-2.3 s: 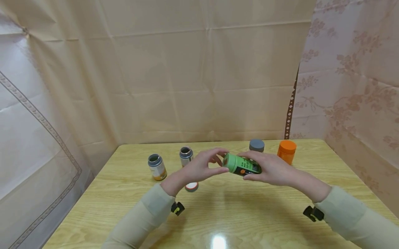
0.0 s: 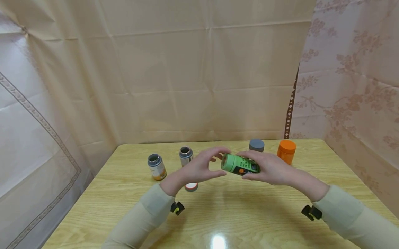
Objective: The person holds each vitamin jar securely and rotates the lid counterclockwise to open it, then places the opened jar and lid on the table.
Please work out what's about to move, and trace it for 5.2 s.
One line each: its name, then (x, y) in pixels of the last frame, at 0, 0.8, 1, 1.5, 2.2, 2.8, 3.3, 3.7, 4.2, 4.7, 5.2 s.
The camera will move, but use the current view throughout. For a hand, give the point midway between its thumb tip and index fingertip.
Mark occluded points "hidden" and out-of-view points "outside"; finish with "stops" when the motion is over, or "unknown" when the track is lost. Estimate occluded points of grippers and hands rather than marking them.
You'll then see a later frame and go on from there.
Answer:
green vitamin jar with dark label: (244, 166) (244, 166) (244, 166) (244, 166) (244, 166) (244, 166) (244, 166) (244, 165) (241, 162) (237, 157) (230, 155)
green jar lid: (228, 163) (228, 163) (228, 162) (228, 163) (227, 163) (227, 163) (227, 161) (223, 160) (213, 160) (201, 160) (197, 162)
left hand: (229, 163) (230, 162) (230, 159) (229, 164) (229, 161) (229, 164) (228, 161) (225, 160) (215, 159) (203, 160) (200, 163)
right hand: (240, 167) (240, 167) (240, 167) (240, 167) (239, 167) (239, 167) (239, 167) (240, 166) (239, 163) (236, 159) (230, 156)

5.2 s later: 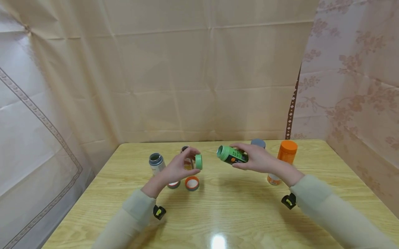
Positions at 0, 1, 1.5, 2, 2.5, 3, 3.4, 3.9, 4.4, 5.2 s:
green vitamin jar with dark label: (232, 155) (220, 154) (219, 154) (213, 157) stops
green jar lid: (198, 162) (205, 170) (207, 173) (209, 177) (209, 180) stops
left hand: (201, 162) (206, 171) (207, 174) (209, 177) (209, 180) (208, 181) (208, 181) (204, 177) (203, 174) (208, 167)
right hand: (231, 156) (218, 153) (218, 154) (213, 156) (213, 156) (213, 156) (214, 155) (223, 152) (239, 150) (266, 155)

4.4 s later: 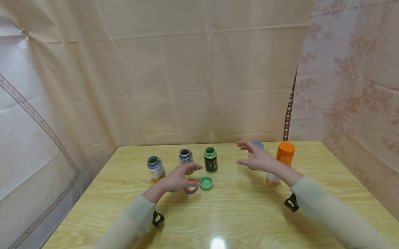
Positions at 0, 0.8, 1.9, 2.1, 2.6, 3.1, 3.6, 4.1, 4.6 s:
small white vitamin jar: (272, 180) (272, 180) (272, 180) (272, 180) (273, 178) (273, 177) (278, 169) (280, 162) (276, 163)
white jar lid: (276, 167) (276, 167) (276, 167) (276, 167) (276, 168) (276, 168) (273, 160) (269, 154) (261, 158)
left hand: (202, 176) (206, 169) (235, 176) (239, 178) (247, 176) (250, 176) (253, 167) (258, 159) (262, 158)
right hand: (237, 152) (264, 157) (281, 172) (281, 173) (277, 175) (273, 174) (275, 168) (275, 161) (271, 165)

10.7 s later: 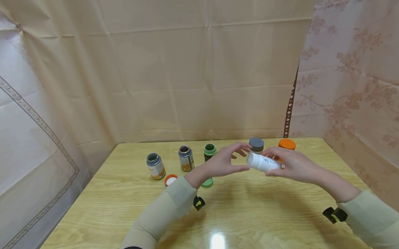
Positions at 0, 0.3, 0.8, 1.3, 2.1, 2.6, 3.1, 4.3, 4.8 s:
white jar lid: (252, 160) (253, 161) (253, 162) (253, 162) (253, 162) (252, 161) (252, 162) (249, 159) (243, 157)

